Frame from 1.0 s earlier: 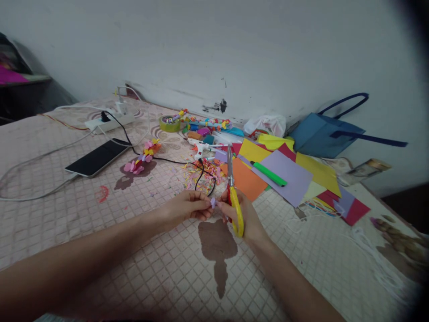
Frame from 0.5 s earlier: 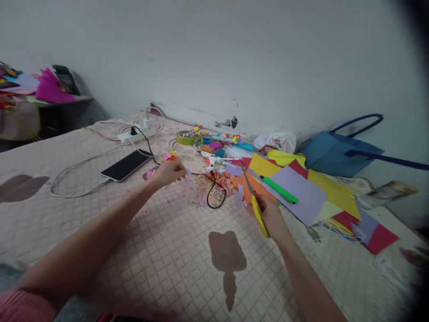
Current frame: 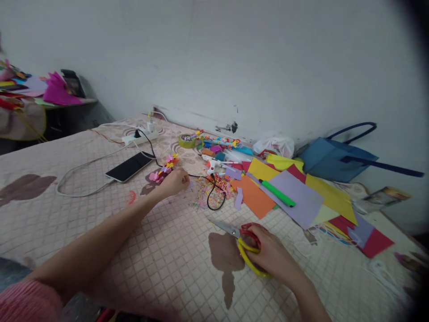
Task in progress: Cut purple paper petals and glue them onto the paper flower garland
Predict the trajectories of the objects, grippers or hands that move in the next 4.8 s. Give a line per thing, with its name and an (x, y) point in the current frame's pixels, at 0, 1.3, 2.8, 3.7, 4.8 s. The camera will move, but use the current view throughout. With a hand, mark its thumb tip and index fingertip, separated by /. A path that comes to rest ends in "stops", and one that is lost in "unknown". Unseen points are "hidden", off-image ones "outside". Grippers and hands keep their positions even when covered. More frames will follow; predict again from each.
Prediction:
scissors with yellow and red handles: (243, 241) (267, 240) stops
pink and yellow paper flower garland: (164, 170) (164, 170) (164, 170) (164, 170) (173, 178)
small purple paper petal: hidden (213, 195) (208, 205) (224, 189) (222, 193)
left hand: (187, 184)/(188, 185) (187, 184)/(189, 182) (208, 210)/(207, 203) (162, 165)/(161, 166) (175, 178)/(174, 175)
right hand: (246, 249)/(242, 234) (216, 194)/(218, 199) (209, 200)/(212, 204) (224, 193)/(227, 196) (222, 194)/(225, 197)

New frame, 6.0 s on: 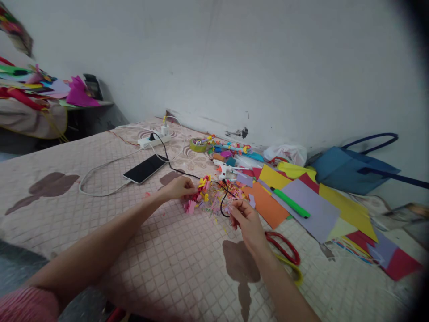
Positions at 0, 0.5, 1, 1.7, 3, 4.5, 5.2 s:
small purple paper petal: (230, 206) (224, 210) (217, 189) (201, 177) (199, 181) (200, 185) (201, 186)
left hand: (199, 191)/(193, 193) (194, 184)/(189, 189) (185, 162)/(187, 162) (200, 179)/(200, 183) (199, 182)/(196, 187) (201, 184)/(199, 191) (201, 185)/(199, 191)
right hand: (230, 206)/(232, 210) (224, 209)/(227, 214) (218, 188)/(221, 191) (200, 175)/(203, 179) (204, 191)/(203, 191) (202, 184)/(203, 185) (203, 185)/(204, 186)

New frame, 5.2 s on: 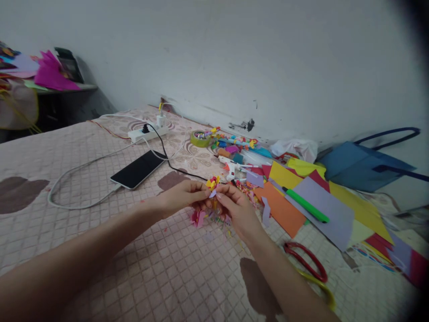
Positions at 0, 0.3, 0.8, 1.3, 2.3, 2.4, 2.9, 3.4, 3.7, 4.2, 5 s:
left hand: (214, 194)/(211, 201) (215, 197)/(211, 201) (208, 195)/(209, 200) (208, 198)/(210, 203) (216, 195)/(215, 203) (216, 195)/(215, 203) (215, 194)/(212, 199) (215, 194)/(213, 199) (215, 195)/(211, 200) (214, 194)/(214, 195) (215, 195)/(214, 188)

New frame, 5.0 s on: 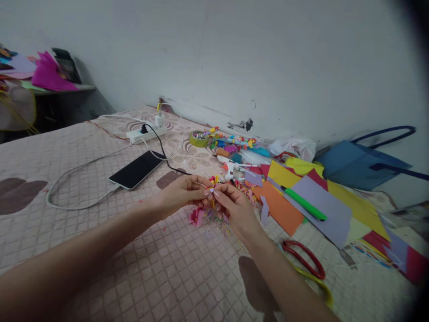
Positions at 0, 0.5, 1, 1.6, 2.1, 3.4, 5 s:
white hot glue gun: (231, 167) (231, 167) (231, 167) (231, 167) (231, 167) (231, 167) (250, 144)
small purple paper petal: (212, 191) (212, 191) (212, 192) (211, 192) (211, 195) (212, 193) (200, 182)
left hand: (213, 194)/(212, 187) (212, 195)/(212, 188) (212, 196)/(212, 190) (212, 195)/(211, 190) (214, 199)/(212, 192) (213, 195)/(213, 193) (200, 181)/(197, 186)
right hand: (215, 192)/(215, 195) (215, 193)/(214, 195) (215, 194)/(215, 197) (214, 193)/(215, 196) (213, 196)/(214, 199) (216, 193)/(217, 197) (251, 150)/(253, 155)

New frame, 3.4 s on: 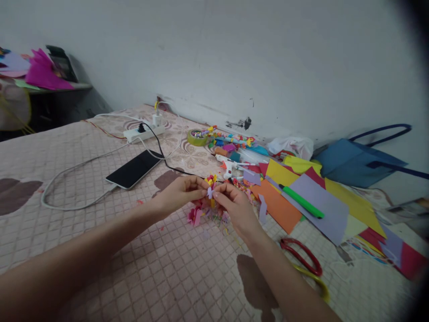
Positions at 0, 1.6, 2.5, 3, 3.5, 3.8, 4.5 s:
white hot glue gun: (229, 166) (248, 143) (263, 158) (250, 177) (243, 178) (257, 175) (249, 166)
small purple paper petal: (210, 192) (198, 181) (199, 186) (204, 194) (202, 189) (204, 192) (206, 174)
left hand: (210, 194)/(211, 192) (198, 180)/(194, 185) (199, 186)/(195, 190) (204, 193)/(201, 196) (202, 188)/(198, 193) (203, 192)/(200, 196) (205, 175)/(203, 176)
right hand: (213, 192)/(215, 196) (249, 149)/(251, 154) (260, 177)/(272, 184) (253, 190)/(266, 199) (246, 192)/(258, 202) (257, 188)/(274, 197) (251, 179)/(260, 189)

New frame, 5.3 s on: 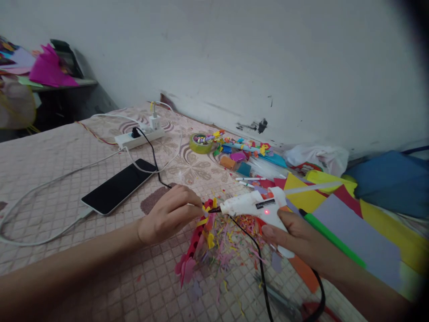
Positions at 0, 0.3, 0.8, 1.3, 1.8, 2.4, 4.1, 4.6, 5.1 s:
white hot glue gun: (259, 206) (257, 206) (255, 205) (255, 205) (260, 199) (264, 198) (269, 202) (277, 210) (284, 222)
pink and yellow paper flower garland: (197, 240) (197, 240) (197, 240) (197, 240) (197, 240) (197, 240) (197, 240) (202, 232) (201, 231)
left hand: (197, 216)/(204, 217) (196, 216)/(204, 217) (196, 216)/(204, 217) (198, 217)/(205, 217) (202, 192)/(200, 194) (210, 202)/(206, 204) (209, 197)/(204, 193) (198, 291)/(198, 295) (199, 320)/(189, 320)
right hand: (260, 226)/(271, 237) (259, 225)/(271, 237) (255, 224)/(271, 236) (256, 224)/(272, 237) (260, 218)/(270, 231) (265, 214)/(275, 229) (269, 218)/(284, 234) (279, 234)/(285, 244) (285, 248)/(293, 258)

